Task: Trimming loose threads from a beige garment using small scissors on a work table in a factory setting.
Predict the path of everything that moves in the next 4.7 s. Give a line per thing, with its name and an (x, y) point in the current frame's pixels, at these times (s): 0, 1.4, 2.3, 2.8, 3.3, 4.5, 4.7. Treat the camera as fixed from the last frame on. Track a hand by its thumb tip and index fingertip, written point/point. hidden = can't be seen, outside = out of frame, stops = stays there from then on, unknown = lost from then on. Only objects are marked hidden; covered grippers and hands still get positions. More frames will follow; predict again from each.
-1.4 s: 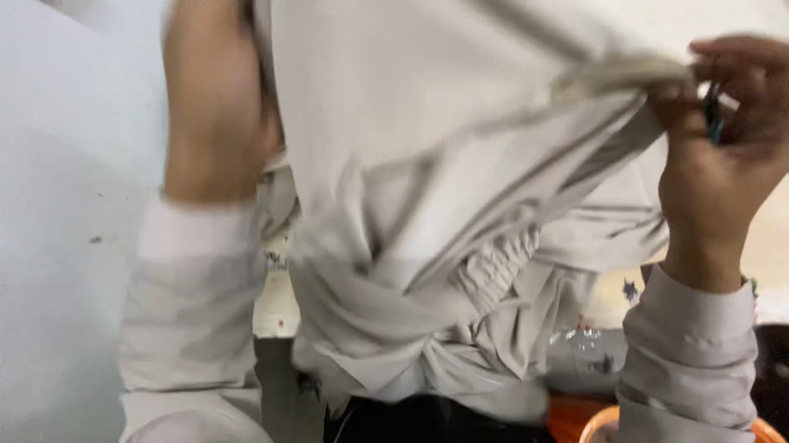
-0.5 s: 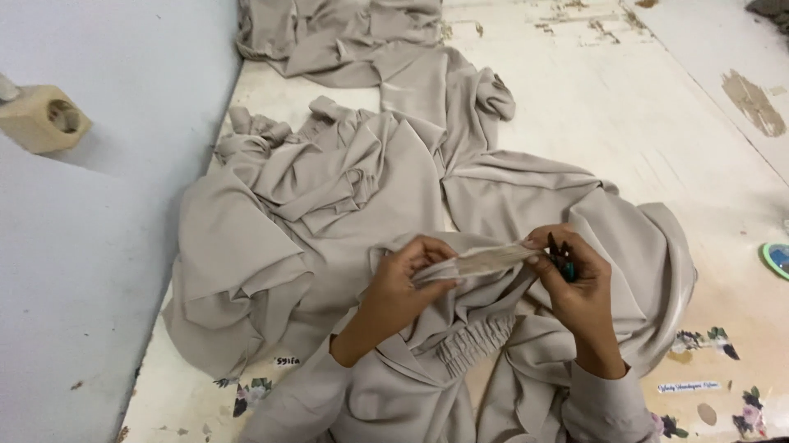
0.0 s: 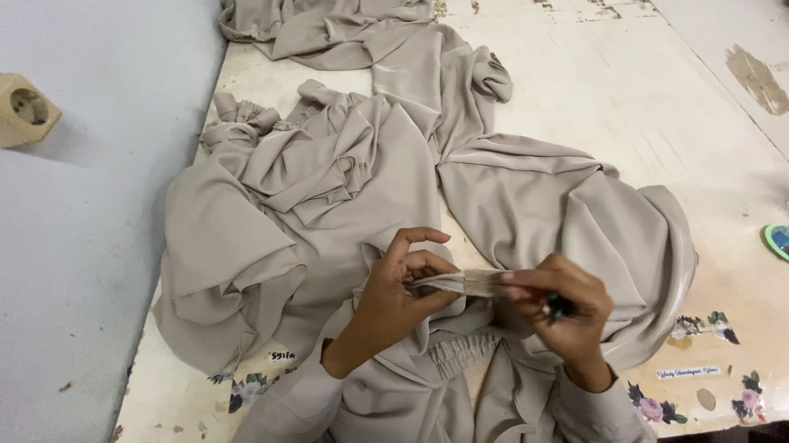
beige garment with elastic band: (441, 357) (443, 359) (448, 363) (456, 361) (455, 366) (448, 362) (449, 361)
small teal thread snips: (555, 305) (503, 299) (518, 296) (562, 292) (561, 287) (545, 293) (537, 297)
left hand: (460, 294)/(446, 242) (469, 302)/(447, 241) (470, 301)/(456, 253) (448, 259)/(447, 271) (491, 309)/(451, 297) (474, 285)/(449, 269) (470, 281)/(452, 262)
right hand: (501, 291)/(504, 277) (491, 300)/(510, 288) (499, 297)/(508, 282) (534, 290)/(527, 263) (526, 278)/(524, 268) (525, 293)/(547, 281) (515, 292)/(540, 287)

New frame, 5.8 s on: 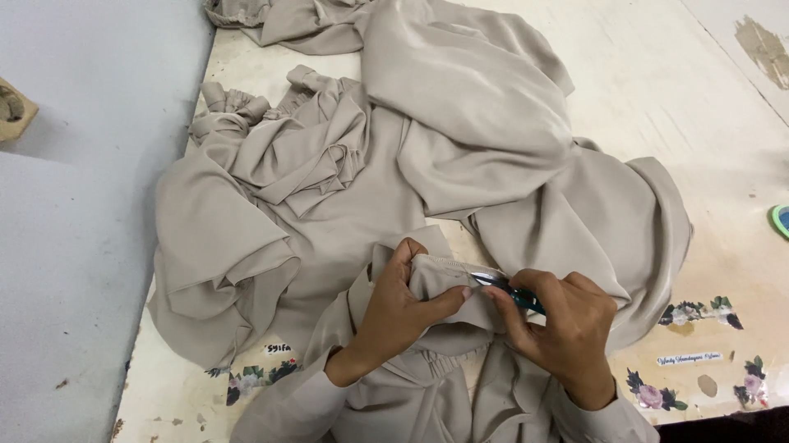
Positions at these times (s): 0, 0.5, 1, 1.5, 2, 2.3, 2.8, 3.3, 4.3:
beige garment with elastic band: (438, 359) (434, 358) (435, 361) (433, 364) (425, 380) (422, 377) (421, 376) (429, 376) (430, 376)
small teal thread snips: (508, 290) (502, 291) (499, 296) (502, 314) (641, 308) (511, 291) (498, 295) (492, 296) (488, 302)
left hand: (467, 291)/(435, 275) (463, 289)/(428, 272) (465, 296)/(435, 277) (471, 306)/(434, 285) (471, 315)/(450, 281) (461, 300)/(424, 277) (464, 307)/(430, 285) stops
right hand: (487, 284)/(517, 285) (482, 288)/(515, 286) (480, 290)/(512, 291) (505, 299)/(477, 283) (611, 270)/(605, 274) (493, 291)/(510, 277) (482, 289)/(500, 282) (482, 298)/(503, 285) (482, 306)/(498, 289)

